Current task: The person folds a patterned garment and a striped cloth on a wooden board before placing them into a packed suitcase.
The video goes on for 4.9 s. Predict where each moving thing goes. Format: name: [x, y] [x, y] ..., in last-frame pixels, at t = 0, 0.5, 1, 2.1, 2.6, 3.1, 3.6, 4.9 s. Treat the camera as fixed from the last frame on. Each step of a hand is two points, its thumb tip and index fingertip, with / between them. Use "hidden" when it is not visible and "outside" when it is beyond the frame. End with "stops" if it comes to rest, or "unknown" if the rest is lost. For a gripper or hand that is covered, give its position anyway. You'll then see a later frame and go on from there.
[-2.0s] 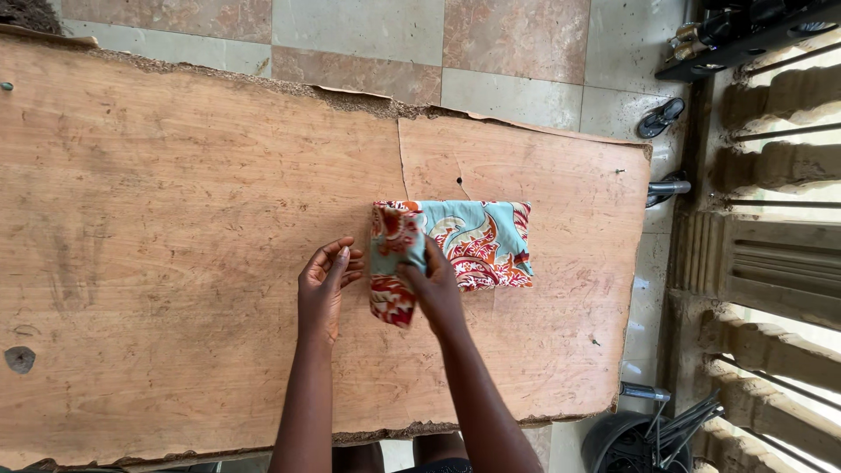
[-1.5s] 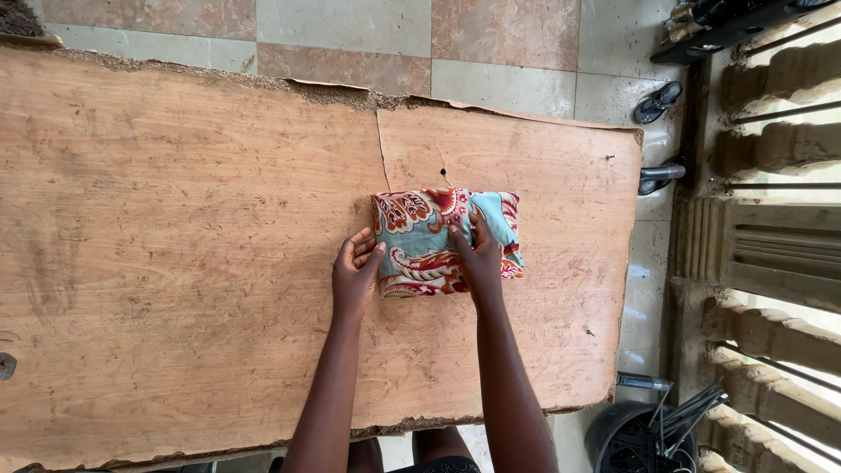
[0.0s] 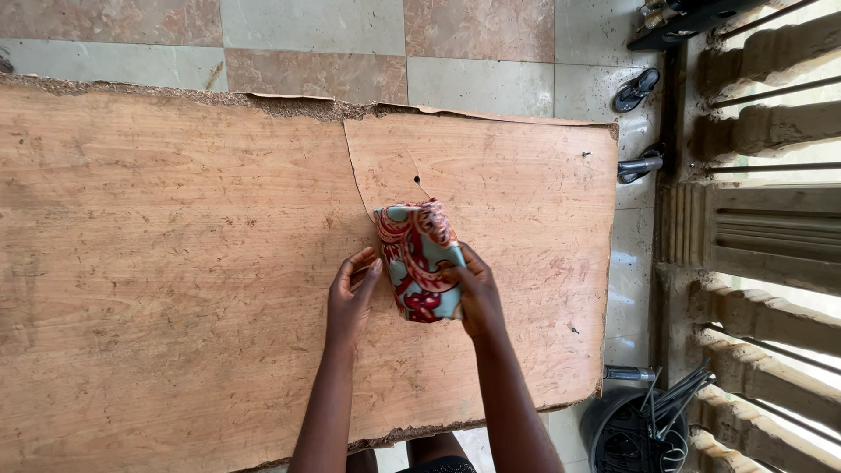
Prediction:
turquoise and red paisley garment: [420, 260] [428, 256] [423, 258] [442, 304] [436, 421] outside outside outside
left hand: [379, 263]/[373, 250] [402, 266]/[374, 248] [392, 262]/[376, 252] [395, 313]/[398, 300] [424, 400]/[427, 369] outside outside outside
right hand: [447, 272]/[439, 242] [460, 246]/[472, 233] [400, 263]/[409, 228] [408, 347]/[412, 297] [485, 422]/[504, 348] outside outside outside

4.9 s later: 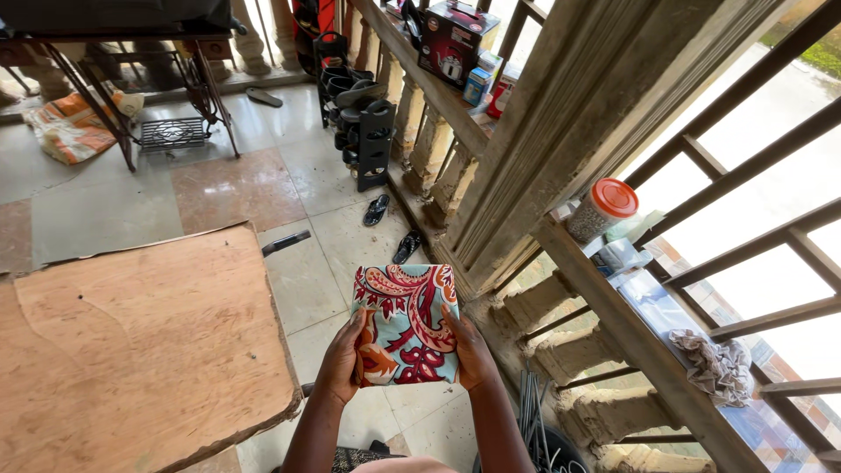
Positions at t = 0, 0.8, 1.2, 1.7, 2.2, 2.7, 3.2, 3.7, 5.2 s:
turquoise and red paisley garment: [406, 325] [445, 212] [439, 170] [399, 132] [374, 82] [363, 57] [318, 39] [231, 7] outside
left hand: [359, 313]/[375, 308] [408, 198]/[420, 205] [406, 156]/[417, 166] [369, 121]/[379, 134] [347, 76]/[352, 87] [342, 52]/[344, 68] [295, 34]/[298, 50] outside outside
right hand: [443, 309]/[428, 307] [472, 204]/[461, 209] [464, 159]/[457, 167] [422, 119]/[415, 127] [392, 67]/[384, 76] [375, 39]/[369, 50] [327, 21]/[322, 30] outside/[236, 0] outside

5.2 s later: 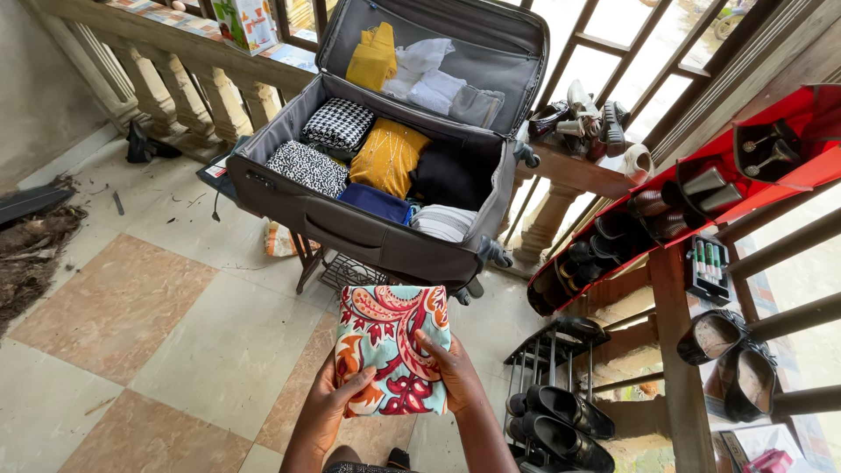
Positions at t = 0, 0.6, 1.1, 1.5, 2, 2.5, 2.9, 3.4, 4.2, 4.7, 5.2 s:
turquoise and red paisley garment: [393, 349] [373, 246] [357, 180] [377, 155] [428, 139] [451, 144] [459, 148] [453, 143] [455, 149] [455, 143] [452, 152]
left hand: [368, 373]/[361, 343] [352, 244]/[354, 233] [338, 169]/[348, 171] [358, 148]/[366, 157] [415, 142]/[418, 146] [440, 146]/[440, 150] [450, 146]/[450, 149] [448, 144]/[439, 128] [448, 149]/[447, 136] [448, 149]/[448, 135] [453, 155]/[452, 139]
right hand: [421, 332]/[415, 326] [396, 239]/[395, 238] [396, 181]/[385, 185] [413, 152]/[401, 160] [455, 136]/[450, 141] [469, 146]/[476, 148] [475, 150]/[487, 153] [462, 149]/[477, 140] [451, 148]/[465, 141] [452, 142]/[466, 133] [460, 152]/[466, 154]

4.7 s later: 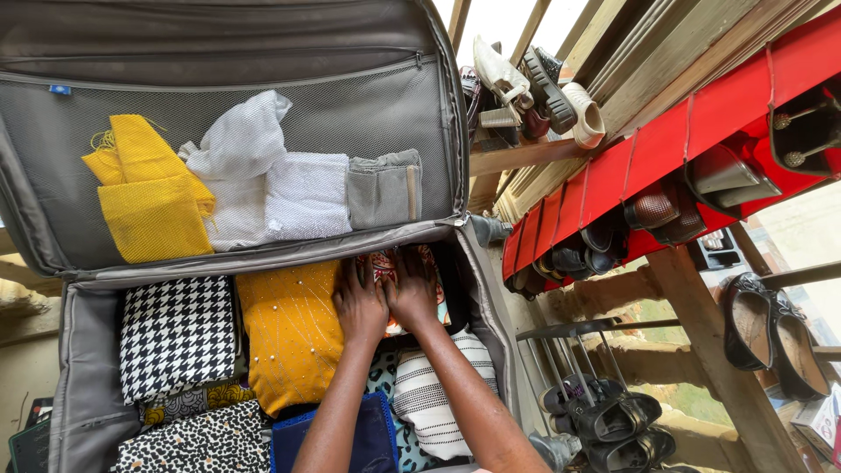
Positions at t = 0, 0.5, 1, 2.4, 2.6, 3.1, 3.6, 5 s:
turquoise and red paisley garment: [394, 288] [393, 288] [392, 286] [390, 270] [387, 270] [397, 249] stops
left hand: [380, 283]/[364, 256] [397, 293]/[375, 262] [397, 297]/[374, 259] [390, 316]/[373, 284] [386, 321]/[370, 292] [367, 306]/[369, 289] [347, 354]/[400, 324] outside
right hand: [384, 278]/[393, 247] [395, 267]/[400, 252] [395, 275]/[414, 248] [391, 278]/[413, 254] [390, 281]/[411, 253] [403, 287]/[397, 272] [475, 372]/[438, 336] outside

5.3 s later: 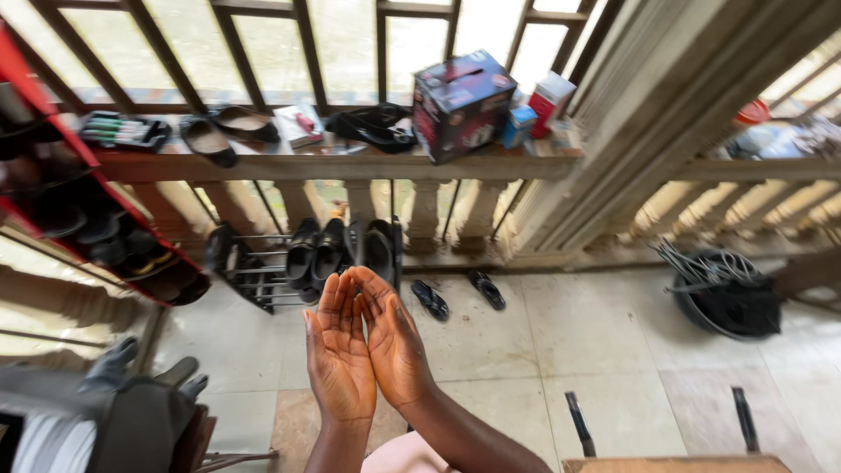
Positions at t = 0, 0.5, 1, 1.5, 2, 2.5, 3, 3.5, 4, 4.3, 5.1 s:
left hand: [304, 316]/[334, 281] [393, 276]/[445, 241] [496, 169]/[548, 159] [548, 127]/[600, 128] [671, 132]/[736, 144] [804, 149]/outside outside outside outside outside outside
right hand: [396, 299]/[363, 273] [543, 279]/[492, 237] [530, 153]/[529, 143] [638, 140]/[629, 127] [779, 160]/[773, 145] outside outside outside outside outside outside

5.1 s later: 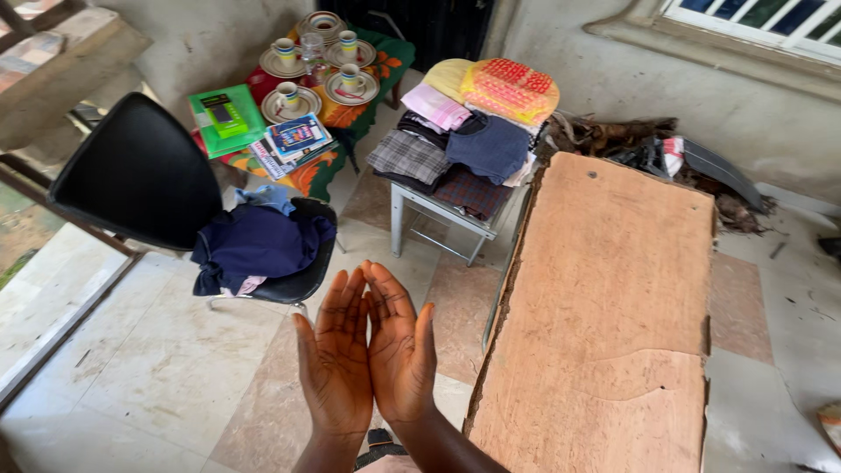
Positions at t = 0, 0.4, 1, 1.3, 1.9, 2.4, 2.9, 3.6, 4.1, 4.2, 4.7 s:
pink striped cloth: [435, 106] [435, 106] [435, 106] [435, 106] [435, 106] [435, 106] [435, 106] [435, 106] [479, 74] [478, 73] [499, 48]
left hand: [293, 319]/[342, 277] [368, 190]/[413, 183] [437, 95]/[472, 106] [460, 66]/[492, 81] [498, 32]/[520, 50] [502, 22]/[517, 37] [492, 6]/[504, 22] [470, 44]/[471, 55] [471, 64]/[460, 64] [469, 64]/[460, 63] [491, 37]/[486, 28]
right hand: [435, 307]/[374, 269] [477, 210]/[436, 177] [520, 116]/[491, 100] [531, 82]/[506, 74] [555, 40]/[534, 40] [552, 23]/[531, 32] [534, 7]/[518, 20] [506, 63]/[503, 81] [497, 76]/[500, 85] [496, 75]/[501, 83] [515, 52]/[520, 55]

